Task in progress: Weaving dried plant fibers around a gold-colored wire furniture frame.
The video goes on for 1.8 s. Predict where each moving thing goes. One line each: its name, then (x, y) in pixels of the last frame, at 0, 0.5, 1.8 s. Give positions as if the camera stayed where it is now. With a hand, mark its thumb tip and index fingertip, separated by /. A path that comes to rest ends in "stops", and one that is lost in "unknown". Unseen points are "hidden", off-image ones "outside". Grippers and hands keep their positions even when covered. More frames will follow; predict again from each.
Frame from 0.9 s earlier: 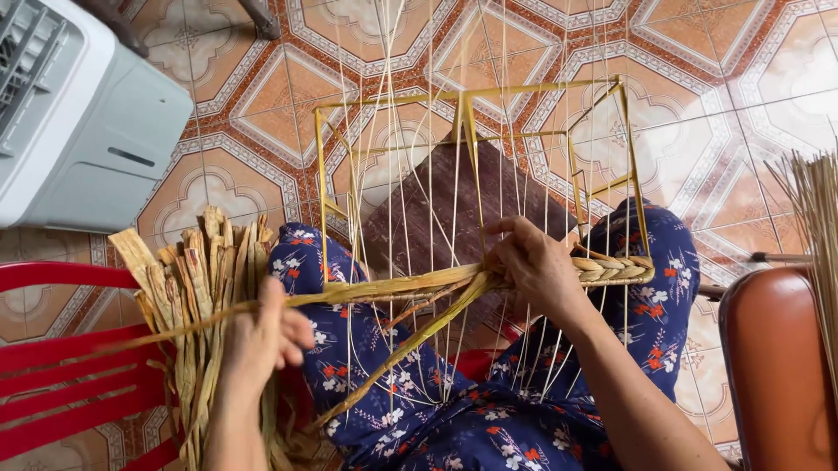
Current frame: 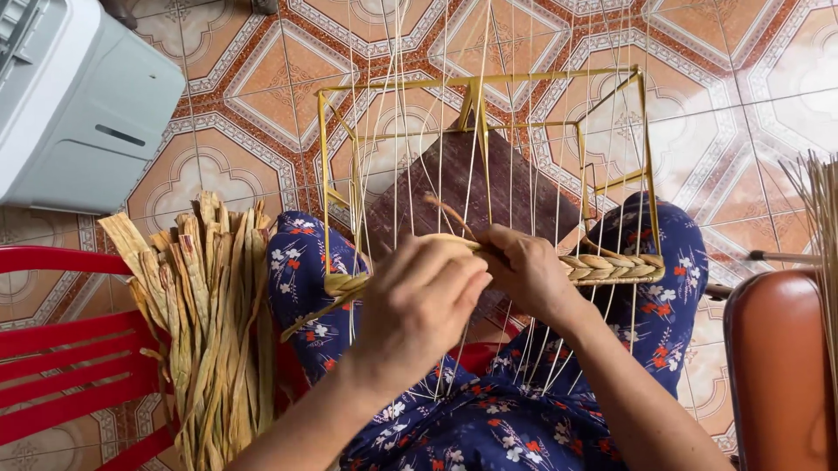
long tan dried fiber strand: (351, 284) (437, 283) (366, 286)
yellow-green dried fiber strand: (373, 281) (397, 245) (353, 329)
left hand: (487, 283)/(476, 265) (478, 236)/(469, 245) (430, 296)/(442, 280)
right hand: (475, 262)/(477, 250) (491, 255)/(491, 249) (476, 250)/(482, 235)

